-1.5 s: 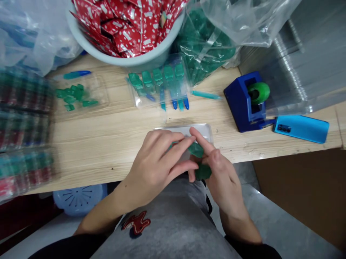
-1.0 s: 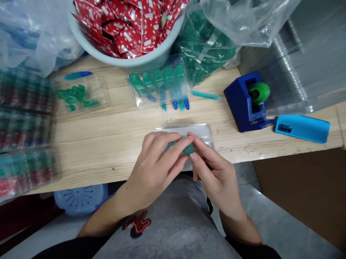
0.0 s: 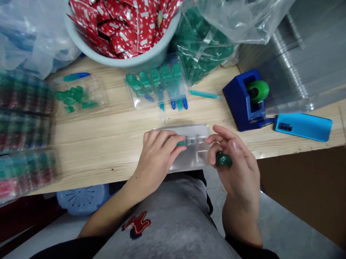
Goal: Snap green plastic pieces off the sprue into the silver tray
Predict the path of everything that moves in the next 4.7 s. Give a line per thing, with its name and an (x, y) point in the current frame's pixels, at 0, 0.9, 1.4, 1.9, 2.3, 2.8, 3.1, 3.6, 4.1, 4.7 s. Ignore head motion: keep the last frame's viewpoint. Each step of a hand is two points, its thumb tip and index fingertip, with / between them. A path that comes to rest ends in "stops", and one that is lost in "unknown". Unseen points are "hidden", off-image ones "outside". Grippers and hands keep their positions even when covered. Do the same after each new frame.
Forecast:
small green plastic piece: hidden (184, 152) (163, 145) (169, 143) stops
small green plastic piece: (224, 160) (206, 158) (202, 153) (204, 150) (188, 159) (188, 161) (192, 163) (200, 138) (191, 142) (192, 141)
left hand: (186, 146)/(186, 139) (188, 159)/(191, 148) (169, 145)/(169, 139) (71, 88)/(69, 90) (172, 165)/(176, 153) (185, 166)/(187, 165) (185, 170)/(183, 177) (146, 152)/(152, 151) (159, 158)/(166, 154) (78, 96)/(82, 93)
right hand: (226, 137)/(213, 127) (202, 154)/(193, 139) (194, 157)/(195, 141) (193, 151)/(196, 142) (187, 162)/(195, 132) (191, 166)/(194, 149) (199, 159)/(195, 149) (204, 139)/(198, 137) (189, 147)/(186, 141) outside

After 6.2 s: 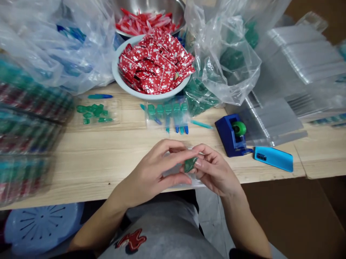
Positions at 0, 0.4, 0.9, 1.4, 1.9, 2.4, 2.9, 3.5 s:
clear plastic blister tray: (181, 171) (181, 171) (181, 171) (181, 171) (182, 168) (185, 167) (185, 168) (294, 138)
small green plastic piece: (182, 161) (182, 161) (182, 161) (182, 161) (183, 163) (184, 162) (185, 160) (299, 130)
small green plastic piece: (173, 161) (173, 161) (173, 161) (173, 161) (174, 163) (176, 161) (175, 161) (286, 128)
small green plastic piece: (192, 160) (192, 160) (192, 160) (192, 160) (192, 163) (194, 161) (195, 161) (313, 133)
small green plastic piece: (190, 164) (187, 175) (201, 161) (199, 161) (201, 163) (203, 161) (204, 161) (330, 136)
left hand: (190, 175)/(198, 154) (188, 180)/(194, 168) (162, 160)/(167, 151) (168, 168)/(172, 161) (183, 184)/(182, 187) (185, 184)/(182, 189) (180, 186)/(183, 191) (181, 186)/(187, 183)
right hand: (195, 161)/(193, 154) (192, 171)/(185, 166) (204, 163)/(201, 156) (199, 163)/(194, 159) (202, 175)/(202, 157) (204, 178)/(204, 160) (211, 174)/(207, 161) (328, 151)/(330, 144)

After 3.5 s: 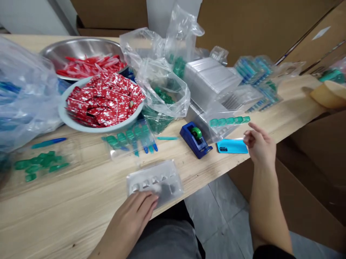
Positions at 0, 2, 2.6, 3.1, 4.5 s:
clear plastic blister tray: (230, 127) (224, 119) stops
handful of green plastic pieces: hidden hidden (156, 168) (157, 174) (156, 183)
left hand: (153, 204)/(159, 198) (150, 206)/(157, 208) (148, 181)/(146, 170) (123, 185)/(133, 178) (147, 185)/(150, 178)

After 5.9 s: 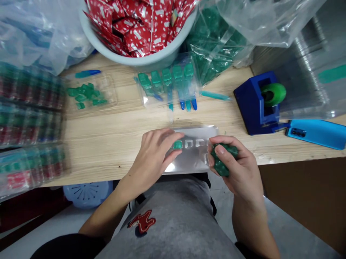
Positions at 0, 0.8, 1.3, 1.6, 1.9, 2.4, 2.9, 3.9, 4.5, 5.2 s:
handful of green plastic pieces: (223, 158) (210, 159) (209, 163) (214, 161) (214, 163) (234, 161) (234, 166) (213, 161) (210, 158) (229, 160)
small green plastic piece: hidden hidden (193, 150) (184, 151) (185, 155) (178, 150) (195, 155) hidden hidden hidden
left hand: (180, 151)/(182, 138) (181, 151)/(185, 141) (190, 157)/(200, 147) (182, 152)/(188, 144) (184, 157)/(191, 146) (177, 154)/(179, 145) (186, 159)/(187, 127) (200, 154)/(211, 143) (204, 158)/(211, 155) (183, 159)/(190, 147)
right hand: (214, 147)/(208, 142) (204, 154)/(196, 132) (202, 151)/(188, 137) (209, 158)/(200, 142) (197, 160)/(200, 157) (226, 145)/(223, 148) (213, 154)/(211, 149) (198, 154)/(196, 151) (206, 154)/(195, 152) (214, 149)/(213, 150)

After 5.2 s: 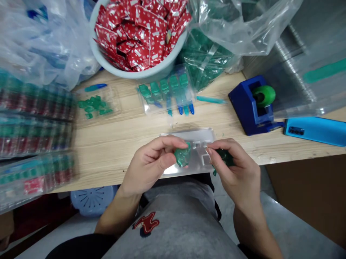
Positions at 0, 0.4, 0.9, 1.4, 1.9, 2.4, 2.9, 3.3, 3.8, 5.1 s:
handful of green plastic pieces: (223, 159) (234, 158) (242, 158) (235, 161) (218, 163) (221, 174) (245, 157) (233, 171) (222, 176) (224, 184)
small green plastic piece: (182, 156) (188, 148) (199, 144) stops
small green plastic piece: hidden hidden hidden hidden (211, 156) (200, 154) (201, 167) (204, 165) (203, 175) (204, 168)
left hand: (177, 157)/(185, 147) (188, 150)/(193, 144) (203, 148)/(201, 143) (203, 151)/(199, 136) (209, 163)/(216, 150) (201, 162)/(203, 149) (215, 183)/(198, 167) (212, 172)/(203, 165) (220, 190)/(196, 178) (204, 173)/(190, 177)
right hand: (210, 149)/(208, 150) (220, 147)/(219, 148) (227, 147)/(226, 148) (226, 144)/(225, 147) (225, 140)/(218, 146) (213, 153)/(211, 153) (230, 146)/(224, 144) (208, 168)/(208, 168) (206, 167)/(205, 173) (213, 157)/(207, 162)

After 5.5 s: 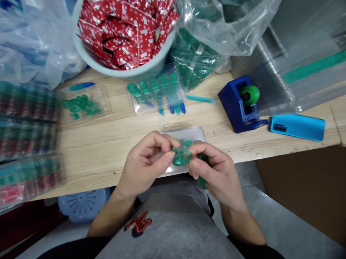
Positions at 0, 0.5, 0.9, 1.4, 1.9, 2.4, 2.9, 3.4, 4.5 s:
handful of green plastic pieces: (202, 171) (209, 191) (206, 186) (213, 182) (215, 182) (223, 164) (213, 145) hidden hidden
small green plastic piece: (182, 156) (185, 174) (183, 168) (190, 162) (189, 171) (204, 155) (198, 142) stops
left hand: (177, 154)/(170, 158) (175, 161)/(166, 151) (180, 161)/(169, 158) (182, 160)/(182, 148) (187, 169)/(181, 158) (182, 145)/(183, 140) (173, 146)/(180, 142) (169, 149)/(177, 145) (176, 169)/(174, 174)
right hand: (187, 157)/(185, 156) (192, 166)/(190, 172) (191, 167)/(186, 167) (194, 163)/(191, 166) (197, 164)/(194, 170) (201, 160)/(198, 145) (198, 145)/(193, 138) (194, 146)/(190, 142) (191, 153)/(186, 154)

